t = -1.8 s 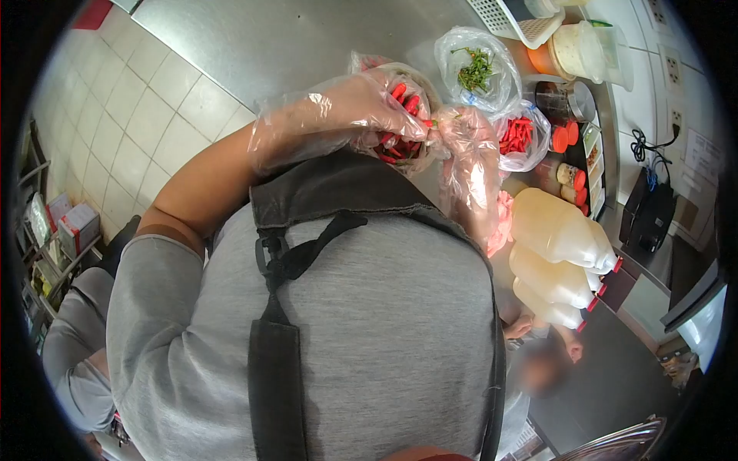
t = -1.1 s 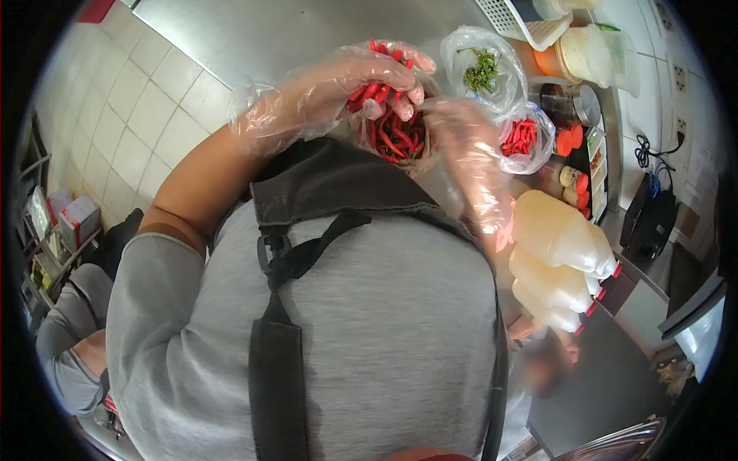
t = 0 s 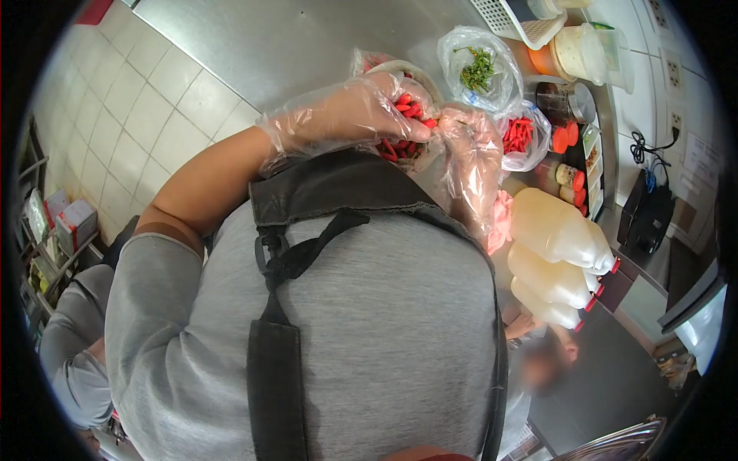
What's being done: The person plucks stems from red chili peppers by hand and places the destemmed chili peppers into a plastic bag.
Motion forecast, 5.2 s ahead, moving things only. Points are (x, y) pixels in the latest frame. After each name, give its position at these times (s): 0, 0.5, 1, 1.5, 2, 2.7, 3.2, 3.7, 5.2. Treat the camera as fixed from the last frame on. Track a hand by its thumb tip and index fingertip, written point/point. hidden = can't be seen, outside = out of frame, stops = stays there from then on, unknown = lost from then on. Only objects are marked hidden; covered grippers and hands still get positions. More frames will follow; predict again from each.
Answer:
plastic bag of red chilies with stems: (400, 129) (400, 129) (400, 129) (400, 129) (400, 129) (400, 129) (400, 129) (400, 129) (413, 122)
handful of red chilies: (408, 106) (402, 102) (390, 82) (396, 81) (408, 98) (390, 107) (387, 95) (500, 116) hidden
red chili pepper: hidden hidden hidden (442, 120) (420, 109) hidden hidden hidden hidden
left hand: (425, 134)/(419, 122) (416, 126)/(415, 112) (416, 88)/(425, 85) (419, 106)/(413, 99) (426, 122)/(419, 117) (426, 93)/(422, 108) (412, 58)/(427, 82) (534, 102)/(531, 115) (395, 109)/(408, 91)
right hand: (446, 120)/(443, 114) (457, 111)/(456, 108) (426, 122)/(412, 111) (466, 111)/(461, 101) (446, 109)/(443, 109) (448, 107)/(446, 95) (506, 102)/(517, 75) (516, 159)/(521, 151) (451, 145)/(467, 119)

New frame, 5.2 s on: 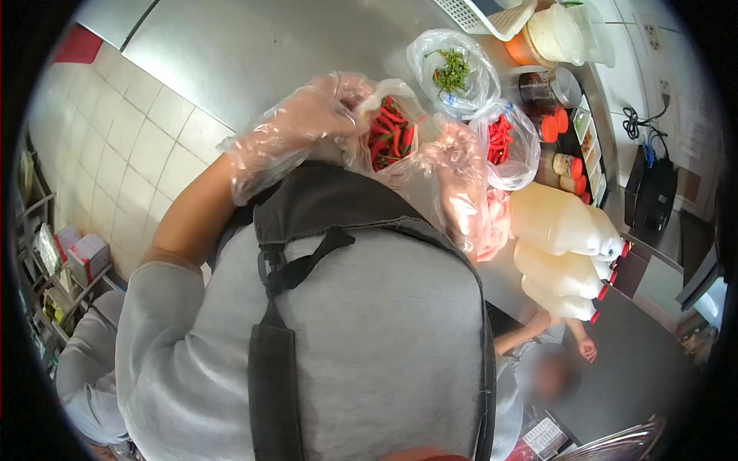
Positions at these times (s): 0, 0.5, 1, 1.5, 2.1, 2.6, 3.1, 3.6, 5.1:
plastic bag of red chilies with stems: (390, 131) (383, 131) (385, 127) (381, 119) (379, 120) (375, 119) (371, 114) (377, 132) (377, 132)
left hand: (365, 121)/(377, 102) (388, 102)/(394, 64) (404, 79)/(401, 78) (353, 74)/(352, 69) (375, 95)/(387, 81) (347, 93)/(360, 88) (341, 91)/(361, 78) (348, 81)/(349, 73) (406, 113)/(411, 104)
right hand: (429, 148)/(441, 121) (419, 127)/(422, 111) (421, 117)/(435, 107) (429, 138)/(426, 127) (365, 118)/(384, 84) (397, 138)/(404, 103) (400, 146)/(421, 91) (386, 124)/(392, 107) (402, 127)/(401, 110)

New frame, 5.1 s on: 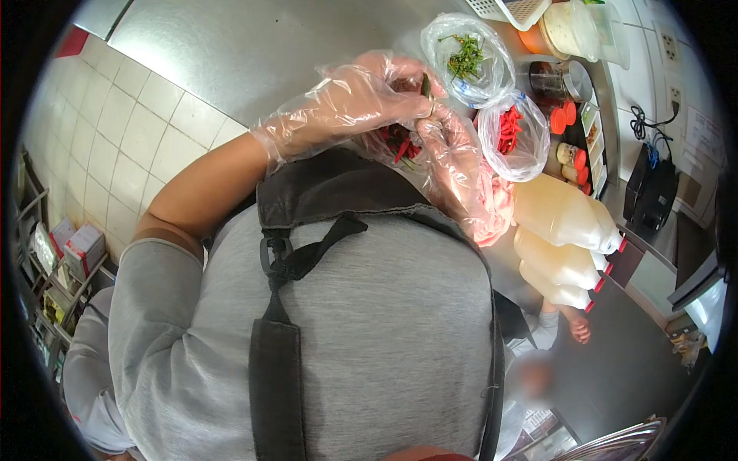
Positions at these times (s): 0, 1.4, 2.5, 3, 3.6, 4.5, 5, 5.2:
handful of red chilies: hidden hidden hidden hidden hidden (388, 49) (382, 58) (371, 56)
dark green chili pepper: (426, 86) (415, 103) (408, 98) (417, 90) (409, 80) hidden hidden hidden
left hand: (426, 106)/(431, 97) (426, 120)/(435, 107) (416, 111)/(418, 100) (426, 98)/(427, 97) (424, 94)/(425, 83) (410, 62)/(413, 68) (391, 26)/(406, 40) (399, 36)/(408, 40)
right hand: (420, 120)/(419, 100) (457, 121)/(458, 117) (440, 115)/(434, 104) (483, 78)/(486, 58) (443, 91)/(438, 86) (412, 121)/(415, 112) (401, 113)/(396, 91) (398, 109)/(393, 97)

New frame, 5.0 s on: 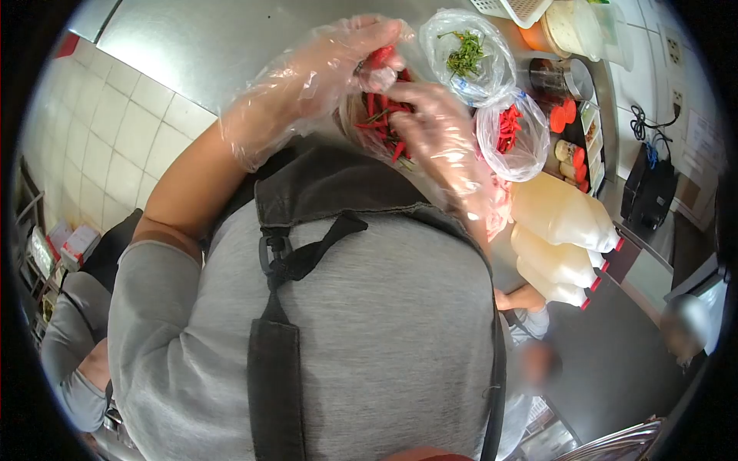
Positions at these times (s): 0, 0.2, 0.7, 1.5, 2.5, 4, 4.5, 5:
handful of red chilies: (379, 56) (368, 55) (405, 83) (365, 73) (401, 91) (371, 81) (383, 81) (362, 80)
left hand: (390, 24)/(405, 38) (398, 35)/(407, 38) (429, 107)/(426, 100) (400, 44)/(406, 40) (425, 117)/(420, 103) (404, 65)/(408, 61) (426, 85)/(418, 85) (405, 50)/(407, 50)
right hand: (399, 114)/(394, 92) (396, 110)/(391, 97) (444, 102)/(447, 97) (387, 119)/(378, 98) (445, 104)/(440, 95) (426, 107)/(421, 100) (464, 89)/(454, 70) (416, 111)/(415, 104)

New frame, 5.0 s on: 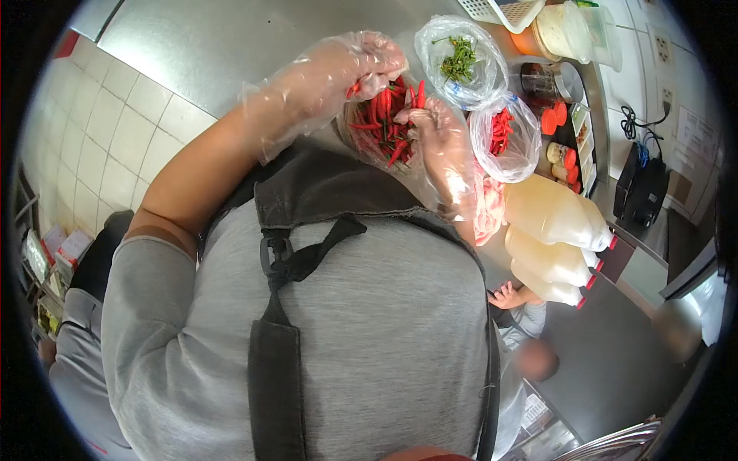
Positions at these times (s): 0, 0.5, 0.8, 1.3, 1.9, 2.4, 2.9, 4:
handful of red chilies: (360, 84) (387, 66) (391, 67) (380, 88) (383, 63) (397, 72) (361, 65) (395, 88)
red chili pepper: hidden hidden hidden (401, 113) (420, 92) (425, 85) hidden hidden
left hand: (402, 55)/(403, 55) (421, 79)/(417, 85) (426, 85)/(417, 86) (416, 65)/(410, 78) (419, 68)/(408, 72) (435, 84)/(415, 92) (385, 24)/(390, 40) (425, 110)/(412, 105)
right hand: (411, 115)/(410, 108) (420, 114)/(410, 119) (421, 116)/(415, 116) (415, 111)/(404, 105) (438, 101)/(419, 117) (423, 114)/(409, 108) (485, 73)/(491, 53) (443, 101)/(439, 95)

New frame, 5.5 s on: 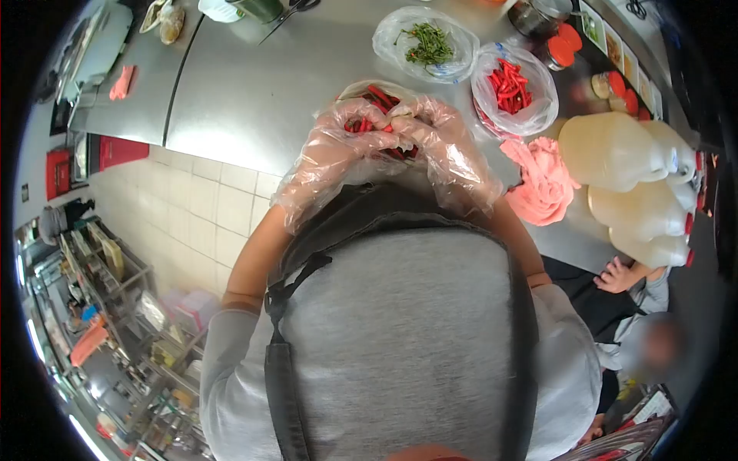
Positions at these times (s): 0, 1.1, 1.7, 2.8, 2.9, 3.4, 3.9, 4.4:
handful of red chilies: (361, 124) (329, 148) (364, 130) (343, 131) (338, 138) (320, 139) (320, 115) (348, 90)
left hand: (395, 136)/(386, 127) (331, 121)/(342, 113) (395, 137)/(388, 127) (364, 131)/(363, 127) (358, 127)/(362, 121) (311, 114)/(326, 110) (335, 99)/(336, 109) (368, 85)/(366, 88)
right hand: (397, 120)/(394, 117) (371, 122)/(368, 111) (398, 118)/(393, 117) (389, 94)/(382, 92) (400, 68)/(396, 64) (372, 120)/(376, 105) (373, 102)/(372, 100) (377, 108)/(377, 106)

